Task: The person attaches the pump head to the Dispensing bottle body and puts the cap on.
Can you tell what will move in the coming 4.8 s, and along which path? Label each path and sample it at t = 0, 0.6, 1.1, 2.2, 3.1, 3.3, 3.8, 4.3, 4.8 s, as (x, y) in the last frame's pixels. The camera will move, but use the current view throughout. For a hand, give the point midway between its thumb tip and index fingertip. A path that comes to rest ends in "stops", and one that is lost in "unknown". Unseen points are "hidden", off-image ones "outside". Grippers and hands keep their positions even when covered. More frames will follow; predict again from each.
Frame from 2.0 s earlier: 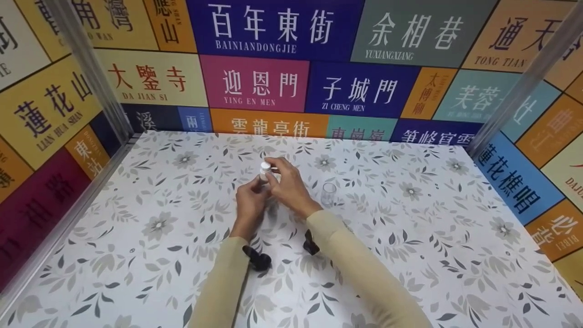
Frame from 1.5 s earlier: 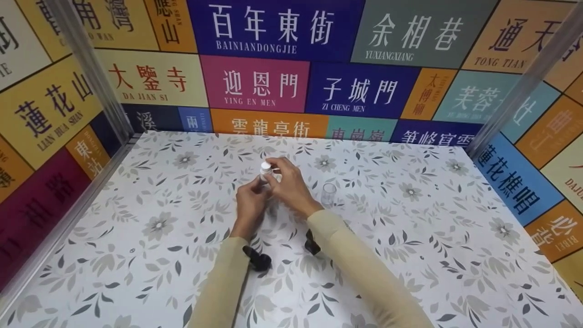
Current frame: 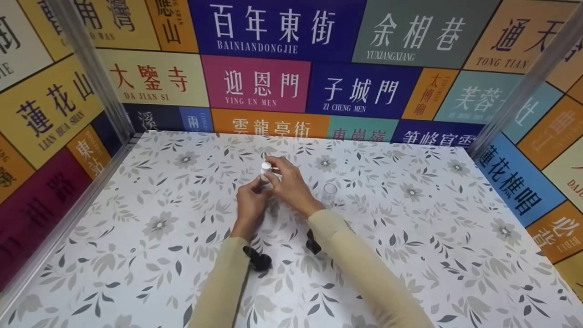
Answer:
right hand: (271, 162) (271, 164) (272, 165) (271, 163) (272, 164) (272, 164) (271, 165) (272, 166) (286, 170)

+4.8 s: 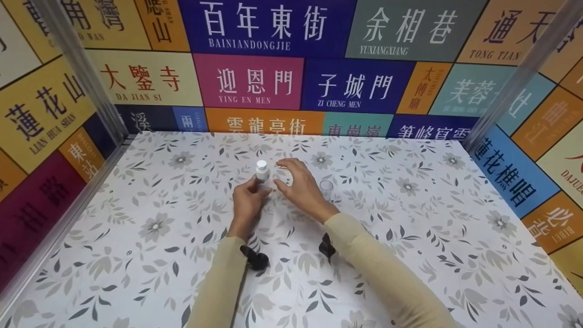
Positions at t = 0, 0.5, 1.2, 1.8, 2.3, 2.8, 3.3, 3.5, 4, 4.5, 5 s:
right hand: (281, 168) (296, 171) (318, 176) (328, 179) (330, 182) (329, 184) (327, 185) (327, 185) (328, 182) (329, 176) (326, 173)

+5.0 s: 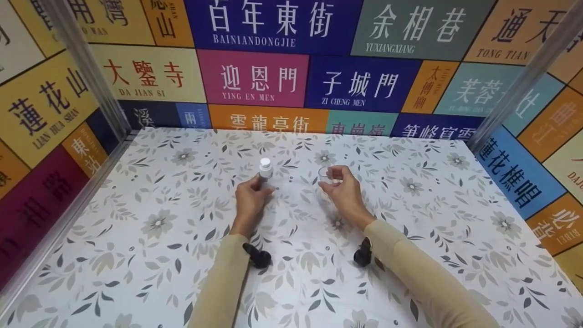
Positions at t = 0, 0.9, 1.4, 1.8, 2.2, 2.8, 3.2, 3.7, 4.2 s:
clear plastic cap: (326, 178) (316, 172) (310, 168) (306, 165) (302, 165) (297, 164) (292, 162) (285, 161) (279, 158)
right hand: (330, 172) (319, 165) (314, 162) (309, 161) (305, 161) (298, 160) (295, 158) (290, 155) (286, 152)

